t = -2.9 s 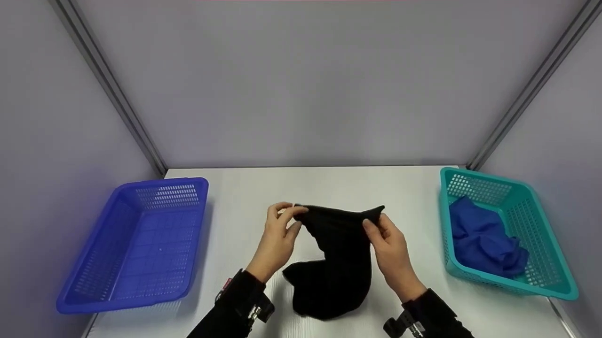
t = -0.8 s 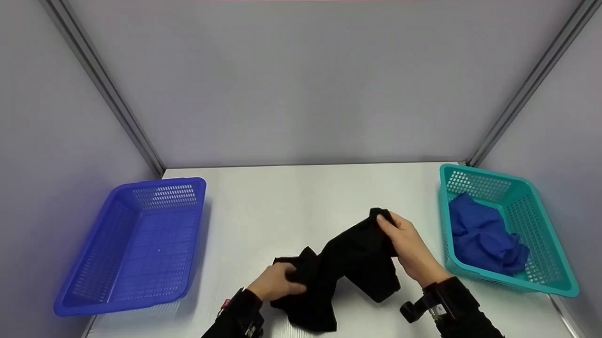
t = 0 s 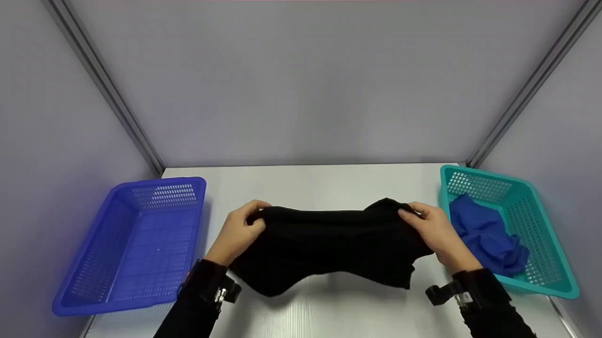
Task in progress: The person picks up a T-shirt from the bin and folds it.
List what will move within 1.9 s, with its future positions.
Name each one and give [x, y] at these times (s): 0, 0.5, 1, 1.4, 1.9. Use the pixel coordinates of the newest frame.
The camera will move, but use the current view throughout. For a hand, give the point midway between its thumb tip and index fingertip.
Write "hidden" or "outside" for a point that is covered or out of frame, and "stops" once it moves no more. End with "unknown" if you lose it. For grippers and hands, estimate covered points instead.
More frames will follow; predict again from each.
left hand: [268, 216] [272, 222] [256, 233] [237, 215] unknown
right hand: [396, 213] [397, 209] [408, 209] [421, 204] unknown

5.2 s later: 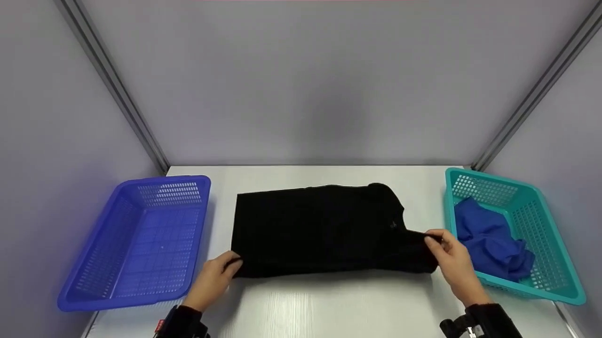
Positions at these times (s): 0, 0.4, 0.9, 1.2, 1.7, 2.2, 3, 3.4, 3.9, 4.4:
black T-shirt: [326, 232] [330, 244] [329, 247] [328, 248] [325, 248] [325, 253] [326, 264] [325, 265] [324, 253] [323, 263]
left hand: [241, 264] [239, 259] [240, 247] [241, 246] [250, 254] [257, 260] [252, 261] [251, 267] [254, 239] [252, 267]
right hand: [424, 237] [423, 235] [415, 218] [406, 216] [386, 241] [381, 254] [388, 252] [385, 257] [385, 230] [387, 271]

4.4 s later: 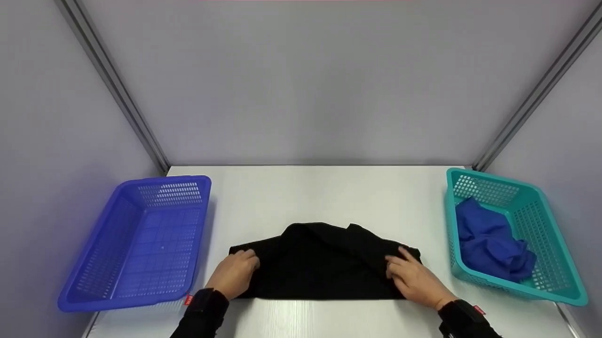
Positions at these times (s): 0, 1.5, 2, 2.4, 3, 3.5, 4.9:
black T-shirt: [324, 263] [328, 256] [330, 249] [330, 253] [332, 264] [331, 264] [327, 251]
left hand: [252, 267] [241, 226] [238, 218] [240, 228] [239, 252] [243, 256] [276, 284]
right hand: [389, 272] [392, 204] [395, 187] [398, 206] [407, 253] [405, 272] [369, 256]

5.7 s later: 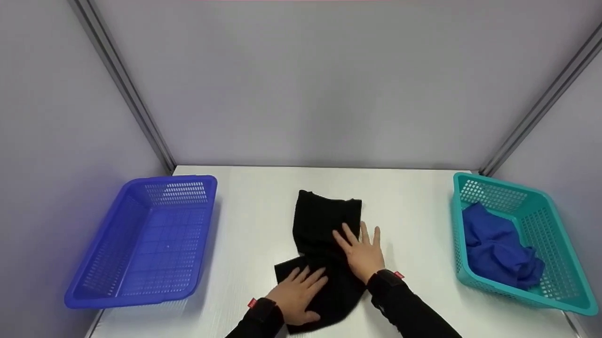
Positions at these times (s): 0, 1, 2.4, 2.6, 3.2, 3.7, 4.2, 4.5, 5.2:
black T-shirt: [325, 255] [329, 223] [325, 224] [326, 226] [326, 253] stops
left hand: [323, 298] [314, 266] [314, 270] [313, 267] [309, 259] [300, 245] [300, 251] [293, 259] [292, 286]
right hand: [338, 245] [328, 271] [356, 276] [356, 274] [351, 268] [344, 243] [340, 244] [336, 244] [339, 267]

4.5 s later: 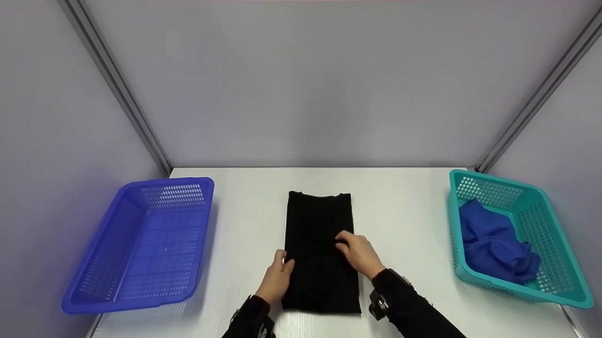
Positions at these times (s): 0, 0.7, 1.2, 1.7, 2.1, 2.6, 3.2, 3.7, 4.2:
black T-shirt: [321, 253] [321, 254] [321, 254] [321, 247] [322, 241] [326, 279] stops
left hand: [291, 259] [291, 286] [287, 309] [283, 294] [284, 271] [282, 267] [283, 249] [287, 250] [287, 253]
right hand: [335, 243] [337, 266] [345, 312] [354, 289] [360, 264] [357, 256] [348, 241] [349, 244] [352, 246]

